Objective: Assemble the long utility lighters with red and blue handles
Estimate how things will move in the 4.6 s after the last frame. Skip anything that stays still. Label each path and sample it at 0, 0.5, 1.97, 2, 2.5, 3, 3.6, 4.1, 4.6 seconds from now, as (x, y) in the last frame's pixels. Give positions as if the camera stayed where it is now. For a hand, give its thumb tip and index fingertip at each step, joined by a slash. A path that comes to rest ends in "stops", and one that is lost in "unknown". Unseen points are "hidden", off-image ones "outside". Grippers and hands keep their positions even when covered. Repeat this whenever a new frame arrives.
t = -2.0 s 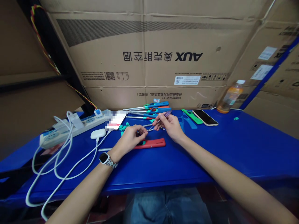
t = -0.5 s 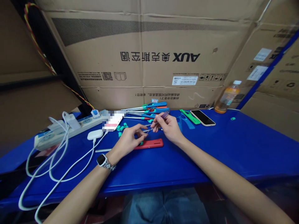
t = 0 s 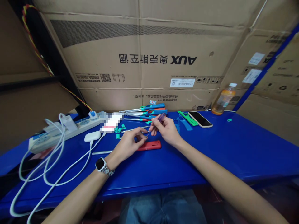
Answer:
small screwdriver with translucent purple handle: (155, 125) (165, 125) (160, 127) stops
left hand: (147, 138)/(149, 134) (159, 146)/(159, 141) (163, 116)/(164, 118) (162, 116)/(164, 118) (163, 116)/(165, 121) (167, 118)/(166, 114) (169, 121)/(166, 117) (166, 120)/(168, 115) (165, 119)/(166, 115)
right hand: (152, 118)/(153, 124) (161, 118)/(161, 125) (158, 123)/(156, 128) (159, 123)/(156, 128) (154, 126)/(153, 124) (156, 128)/(159, 126) (156, 126)/(160, 129) (156, 126)/(159, 127) (157, 125)/(158, 126)

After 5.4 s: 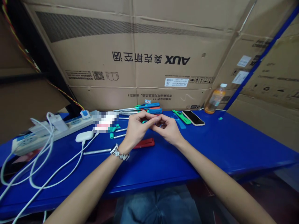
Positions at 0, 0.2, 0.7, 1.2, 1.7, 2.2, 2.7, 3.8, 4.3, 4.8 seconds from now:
small screwdriver with translucent purple handle: (153, 126) (153, 126) (154, 127) (156, 125) (153, 127) (155, 128) (153, 128) hidden hidden (162, 142)
long utility lighter with red handle: (136, 146) (136, 146) (136, 146) (137, 145) (136, 145) (137, 145) (136, 145) (135, 145) (141, 135) (145, 129)
left hand: (159, 118)/(157, 119) (157, 119)/(160, 118) (156, 119)/(159, 118) (152, 144)/(152, 140) (152, 146)/(153, 141) (152, 146)/(153, 141) (153, 146)/(153, 141) (139, 148)/(142, 141) (142, 138)/(147, 131) (134, 131)/(137, 128)
right hand: (149, 125)/(154, 125) (152, 125)/(150, 126) (152, 125)/(150, 125) (149, 126)/(154, 120) (150, 121)/(149, 122) (154, 117)/(153, 118) (148, 122)/(153, 123) (153, 134)/(156, 135) (151, 139)/(148, 134) (157, 133)/(154, 131)

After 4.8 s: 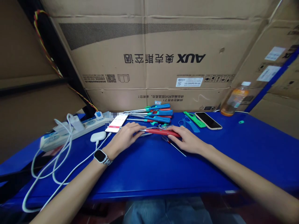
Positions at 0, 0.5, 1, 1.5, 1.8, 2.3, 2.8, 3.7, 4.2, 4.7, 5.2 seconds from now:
long utility lighter with red handle: (156, 131) (152, 130) (147, 133) (161, 139) (166, 146) (170, 151) (167, 154) (166, 153) (167, 155) (166, 150) (158, 138)
small green plastic collar: hidden hidden (128, 128) (137, 120) (136, 117) (135, 121) (137, 121) (139, 122) (142, 122) (145, 122) (148, 123)
left hand: (144, 133)/(147, 129) (135, 121)/(134, 120) (126, 128)/(131, 127) (140, 121)/(142, 121) (138, 115)/(139, 117) (137, 117)/(141, 121) (139, 114)/(144, 118) (141, 112)/(143, 122) (142, 106)/(146, 117) (150, 112)/(155, 125) (146, 107)/(149, 120)
right hand: (169, 136)/(165, 133) (157, 136)/(157, 141) (146, 137)/(150, 135) (155, 131)/(155, 132) (157, 132)/(157, 136) (155, 138)/(154, 143) (152, 138)/(153, 145) (152, 138)/(155, 144) (154, 136)/(155, 141) (155, 131)/(154, 137) (152, 135)/(155, 140)

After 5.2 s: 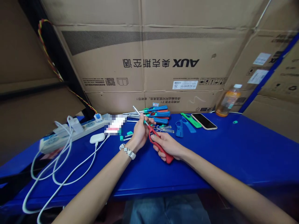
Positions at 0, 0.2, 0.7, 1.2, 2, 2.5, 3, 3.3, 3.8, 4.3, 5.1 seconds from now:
long utility lighter with red handle: (156, 138) (158, 136) (158, 132) (157, 112) (155, 116) stops
long utility lighter with blue handle: (156, 120) (156, 120) (156, 120) (156, 120) (156, 120) (148, 125) (157, 150) (159, 149) (162, 149) (162, 151) (158, 154)
small green plastic collar: (146, 124) (152, 122) (153, 121) (150, 110) (148, 117) stops
left hand: (144, 109)/(148, 121) (154, 114)/(157, 126) (157, 115)/(161, 125) (142, 118)/(143, 119) (141, 120)/(145, 120) (144, 124)/(147, 121) (134, 133)/(132, 135) (137, 130)/(135, 131) (134, 114)/(133, 121) (139, 117)/(138, 123) (137, 109)/(138, 120)
right hand: (150, 135)/(154, 140) (152, 131)/(154, 137) (152, 129)/(153, 134) (160, 116)/(156, 110) (159, 115)/(157, 113) (149, 128)/(151, 127) (147, 135)/(146, 140) (150, 138)/(148, 140) (151, 132)/(150, 139) (150, 133)/(151, 142) (146, 134)/(150, 144)

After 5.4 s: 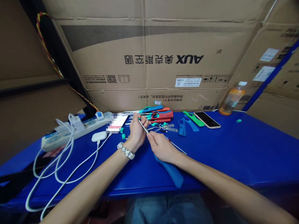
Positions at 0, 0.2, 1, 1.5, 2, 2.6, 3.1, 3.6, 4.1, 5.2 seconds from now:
long utility lighter with blue handle: (161, 156) (160, 153) (159, 140) (163, 137) (149, 135) (148, 135) (150, 131) (153, 131) (153, 119) (154, 114)
small green plastic collar: (138, 119) (138, 119) (147, 122) (156, 124) (141, 124) (141, 126) (144, 122) (148, 122) (146, 117) (147, 116)
left hand: (136, 107)/(141, 117) (135, 105)/(140, 118) (150, 117)/(150, 115) (160, 124)/(159, 127) (144, 109)/(146, 119) (145, 111)/(140, 129) (145, 109)/(147, 120) (149, 112)/(152, 123) (143, 114)/(141, 120) (164, 131)/(165, 125)
right hand: (147, 134)/(151, 142) (145, 132)/(150, 141) (150, 134)/(154, 128) (145, 136)/(154, 141) (146, 134)/(148, 141) (145, 136)/(149, 144) (146, 132)/(147, 138) (148, 131)/(146, 135) (159, 122)/(157, 118) (178, 120)/(172, 118)

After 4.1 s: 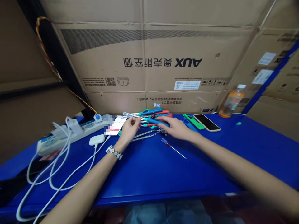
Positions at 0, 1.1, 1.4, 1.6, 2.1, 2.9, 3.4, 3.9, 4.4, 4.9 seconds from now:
blue plastic handle shell half: (181, 130) (181, 130) (181, 130) (181, 130) (184, 137) (173, 142) (158, 153) (158, 153) (154, 151) (154, 152)
blue plastic handle shell half: (191, 126) (195, 126) (197, 126) (196, 125) (191, 129) (185, 134) (173, 132) (151, 144) (148, 139) (155, 137)
left hand: (142, 117)/(140, 123) (163, 134)/(164, 128) (178, 131)/(177, 130) (181, 131)/(181, 131) (179, 136)/(181, 135) (168, 144)/(172, 141) (158, 142)/(161, 133) (140, 133)/(141, 137) (139, 134)/(138, 136) (146, 131)/(148, 134)
right hand: (158, 125)/(156, 121) (177, 123)/(171, 121) (190, 128)/(190, 125) (187, 129)/(190, 124) (186, 137)/(190, 132) (188, 142)/(191, 136) (176, 139)/(175, 132) (161, 137)/(165, 133) (160, 153)/(158, 151) (159, 140)/(157, 133)

